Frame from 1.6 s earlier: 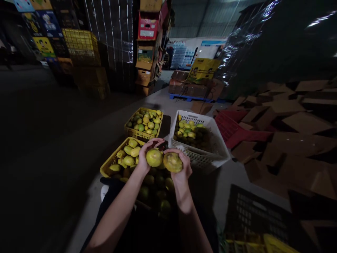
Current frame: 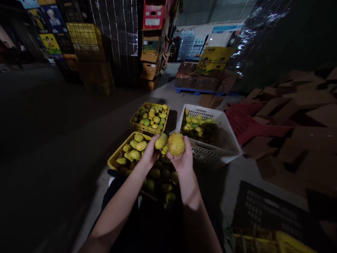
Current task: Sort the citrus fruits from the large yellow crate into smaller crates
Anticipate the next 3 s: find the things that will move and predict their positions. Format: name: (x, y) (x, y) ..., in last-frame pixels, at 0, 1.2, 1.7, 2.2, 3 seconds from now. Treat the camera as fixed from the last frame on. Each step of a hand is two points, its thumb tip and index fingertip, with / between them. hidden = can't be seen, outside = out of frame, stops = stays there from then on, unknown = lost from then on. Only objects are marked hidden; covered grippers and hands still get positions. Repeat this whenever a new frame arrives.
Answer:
yellow-green citrus fruit: (161, 141) hidden (153, 145) (155, 152) (150, 142)
blemished yellow citrus fruit: (176, 145) (172, 144) (171, 147) (173, 154) (171, 149)
right hand: (184, 135)/(176, 137) (180, 136)/(171, 138) (181, 134)/(170, 138) (186, 139)/(171, 143) (176, 141)/(168, 141)

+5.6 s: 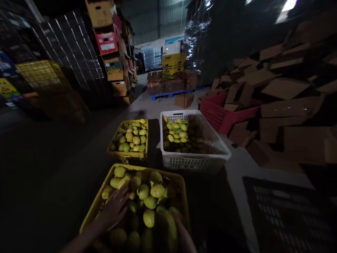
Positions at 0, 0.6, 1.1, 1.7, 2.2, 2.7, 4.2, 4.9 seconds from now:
bright yellow citrus fruit: hidden hidden hidden hidden (150, 209) (158, 207) (153, 196) (150, 191)
large green citrus fruit: hidden hidden hidden hidden hidden hidden (117, 190) (125, 195)
left hand: (126, 207)/(132, 196) (120, 240)/(114, 224) (119, 241)/(113, 225) (119, 243)/(117, 222) (128, 195)/(128, 188) (131, 210)/(133, 200) (105, 178)/(117, 175) (115, 180)/(118, 170)

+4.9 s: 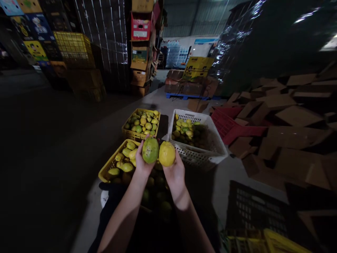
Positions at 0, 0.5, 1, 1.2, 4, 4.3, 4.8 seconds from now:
bright yellow citrus fruit: (167, 154) (168, 151) (171, 158) (169, 159) (165, 161) (167, 167) (166, 167)
large green citrus fruit: (150, 150) (151, 149) (154, 154) (153, 155) (147, 157) (147, 162) (146, 163)
left hand: (144, 140)/(148, 134) (145, 140)/(149, 133) (143, 142)/(147, 140) (143, 144)/(150, 141) (139, 142)/(146, 142) (141, 147)/(147, 149) (144, 149)/(149, 153)
right hand: (175, 147)/(169, 145) (178, 148)/(172, 142) (182, 149)/(174, 146) (179, 150)/(174, 148) (171, 148)/(167, 148) (172, 153)/(167, 155) (170, 152)/(166, 155)

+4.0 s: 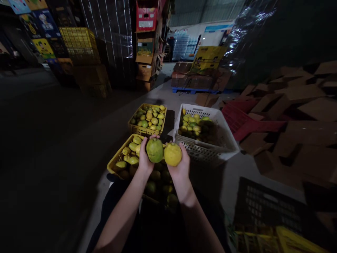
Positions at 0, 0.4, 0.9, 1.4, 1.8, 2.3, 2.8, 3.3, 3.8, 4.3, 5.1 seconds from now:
bright yellow citrus fruit: (173, 155) (175, 160) (174, 160) (178, 152) (168, 144) (156, 142) (158, 150) (153, 150) (154, 148) (155, 144) (154, 152)
large green citrus fruit: (155, 150) (155, 156) (154, 156) (157, 154) (155, 155) (151, 157) (162, 154) (171, 151) (171, 148) (169, 149) (177, 156)
left hand: (147, 136)/(154, 136) (149, 140)/(155, 143) (152, 142)/(157, 146) (153, 140)/(162, 140) (149, 139)/(155, 144) (147, 138)/(153, 138) (149, 135)/(155, 136) (148, 139)/(151, 134) (146, 139)/(152, 134) (148, 140)/(155, 137) (149, 138)/(150, 141)
right hand: (179, 142)/(175, 142) (180, 146)/(175, 149) (178, 146)/(174, 149) (186, 141)/(182, 143) (158, 151)/(159, 142) (144, 163)/(153, 148) unknown

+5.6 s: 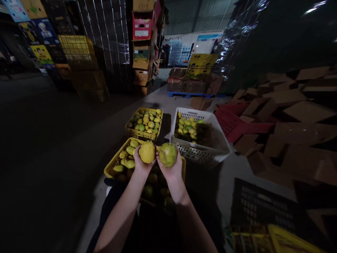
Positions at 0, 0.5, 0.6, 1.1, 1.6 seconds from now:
bright yellow citrus fruit: (147, 152) (143, 140) (144, 140) (147, 143) (147, 141)
large green citrus fruit: (168, 155) (171, 146) (174, 145) (167, 147) (166, 146)
left hand: (142, 144)/(149, 142) (150, 139)/(144, 136) (155, 144)/(141, 135) (156, 149)/(144, 136) (142, 141)/(144, 139)
right hand: (175, 144)/(168, 146) (172, 144)/(171, 140) (166, 147)/(178, 139) (159, 151)/(171, 140) (172, 149)/(172, 144)

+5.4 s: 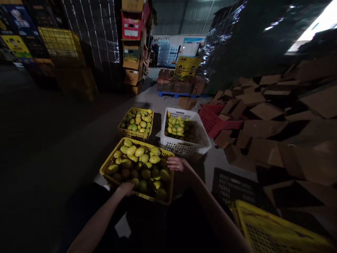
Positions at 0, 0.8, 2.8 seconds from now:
left hand: (135, 194)/(135, 188) (132, 192)/(132, 185) (130, 153)/(140, 162)
right hand: (173, 156)/(171, 158) (144, 185)/(143, 184) (159, 173)/(154, 172)

